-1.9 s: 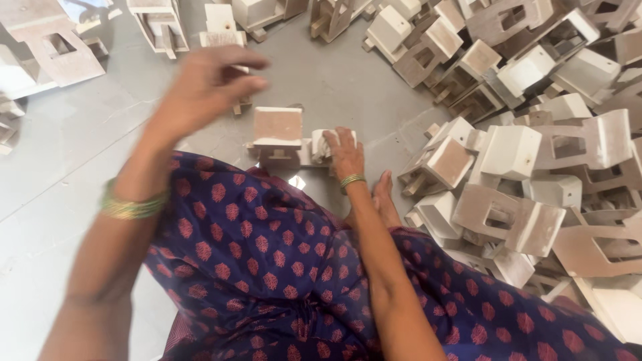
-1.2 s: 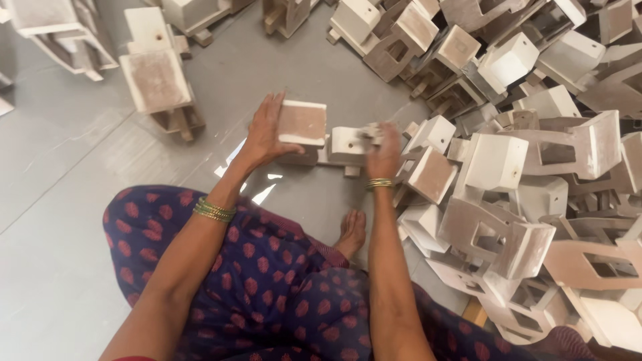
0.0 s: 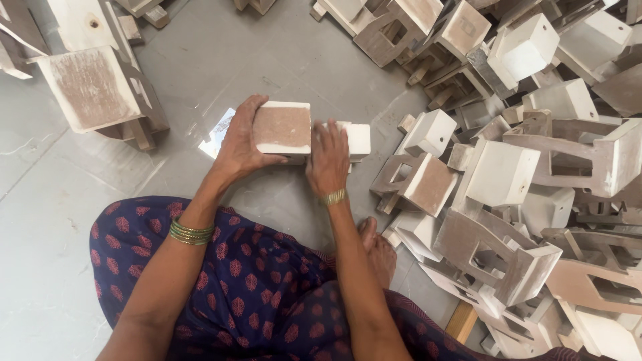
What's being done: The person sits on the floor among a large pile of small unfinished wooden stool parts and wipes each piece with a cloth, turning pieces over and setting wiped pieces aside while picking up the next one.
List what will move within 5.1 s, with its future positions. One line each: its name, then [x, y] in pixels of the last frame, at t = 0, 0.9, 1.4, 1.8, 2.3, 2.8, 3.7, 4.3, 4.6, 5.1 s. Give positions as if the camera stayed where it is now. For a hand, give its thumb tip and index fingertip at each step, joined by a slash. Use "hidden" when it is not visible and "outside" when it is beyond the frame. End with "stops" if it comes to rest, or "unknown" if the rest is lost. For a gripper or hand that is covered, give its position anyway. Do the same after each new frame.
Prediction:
wooden toy tractor body with brown cab and white hood: [306, 135] [301, 137] [299, 137] [295, 135] [302, 135] [325, 141] [315, 136] [305, 133] [296, 138] [311, 124]
grey-beige wiping cloth: [329, 128] [354, 129] [362, 128] [346, 157] [338, 179] [356, 164] [299, 154] [362, 126] [353, 143] [382, 131]
left hand: [284, 163]/[262, 96] [285, 141]/[248, 115] [283, 138]/[246, 111] [277, 133]/[240, 109] [289, 144]/[249, 108] [307, 171]/[279, 112] [290, 163]/[270, 105] [267, 170]/[245, 100] [255, 116]/[248, 126] [277, 154]/[274, 125]
right hand: [315, 152]/[316, 131] [352, 137]/[364, 116] [362, 141]/[375, 123] [360, 159]/[365, 143] [362, 162]/[367, 154] [369, 155]/[371, 146] [287, 168]/[269, 154] [368, 134]/[367, 111] [360, 149]/[358, 129] [382, 133]/[392, 115]

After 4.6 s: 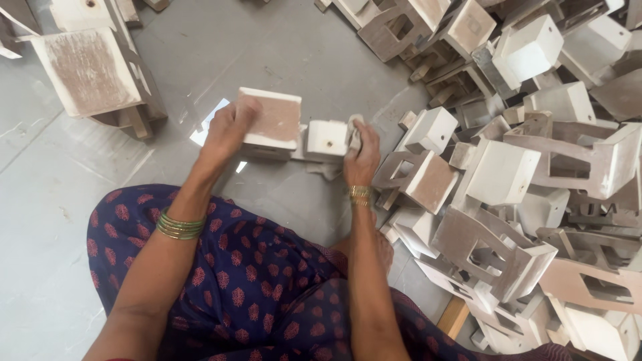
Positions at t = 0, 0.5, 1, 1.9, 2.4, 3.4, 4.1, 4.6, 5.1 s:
wooden toy tractor body with brown cab and white hood: [296, 130] [313, 117] [313, 121] [310, 124] [306, 126] stops
grey-beige wiping cloth: [352, 137] [383, 127] [286, 161] [306, 108] [315, 102] [322, 108] [352, 134] [357, 141] [368, 146]
left hand: [254, 107]/[246, 117] [277, 147]/[274, 117] [260, 152]/[259, 129] [248, 162]/[252, 139] [248, 162]/[254, 140] [260, 172]/[252, 145] stops
right hand: [359, 144]/[358, 124] [383, 128]/[394, 111] [308, 172]/[286, 154] [278, 109]/[266, 85] [304, 126]/[299, 108] [329, 124]/[330, 97] [349, 155]/[353, 129] [364, 163]/[358, 137] [376, 161]/[376, 138]

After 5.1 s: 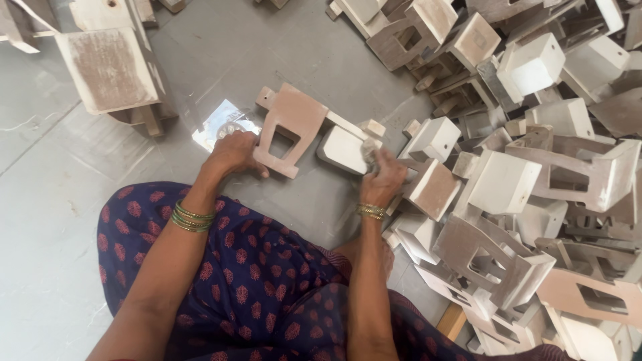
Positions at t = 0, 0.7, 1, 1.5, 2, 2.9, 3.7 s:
grey-beige wiping cloth: [371, 152] [326, 113] [300, 153] [300, 104] [282, 160] [354, 132] [342, 115]
left hand: [264, 178]/[256, 149] [270, 176]/[257, 152] [272, 178]/[259, 152] [272, 175]/[259, 153] [275, 180]/[263, 155] [276, 158]/[281, 149] [269, 150]/[282, 141]
right hand: [378, 167]/[379, 144] [337, 126]/[329, 103] [304, 175]/[292, 153] [295, 111]/[295, 89] [298, 165]/[283, 148] [355, 130]/[354, 116] [339, 137]/[343, 112]

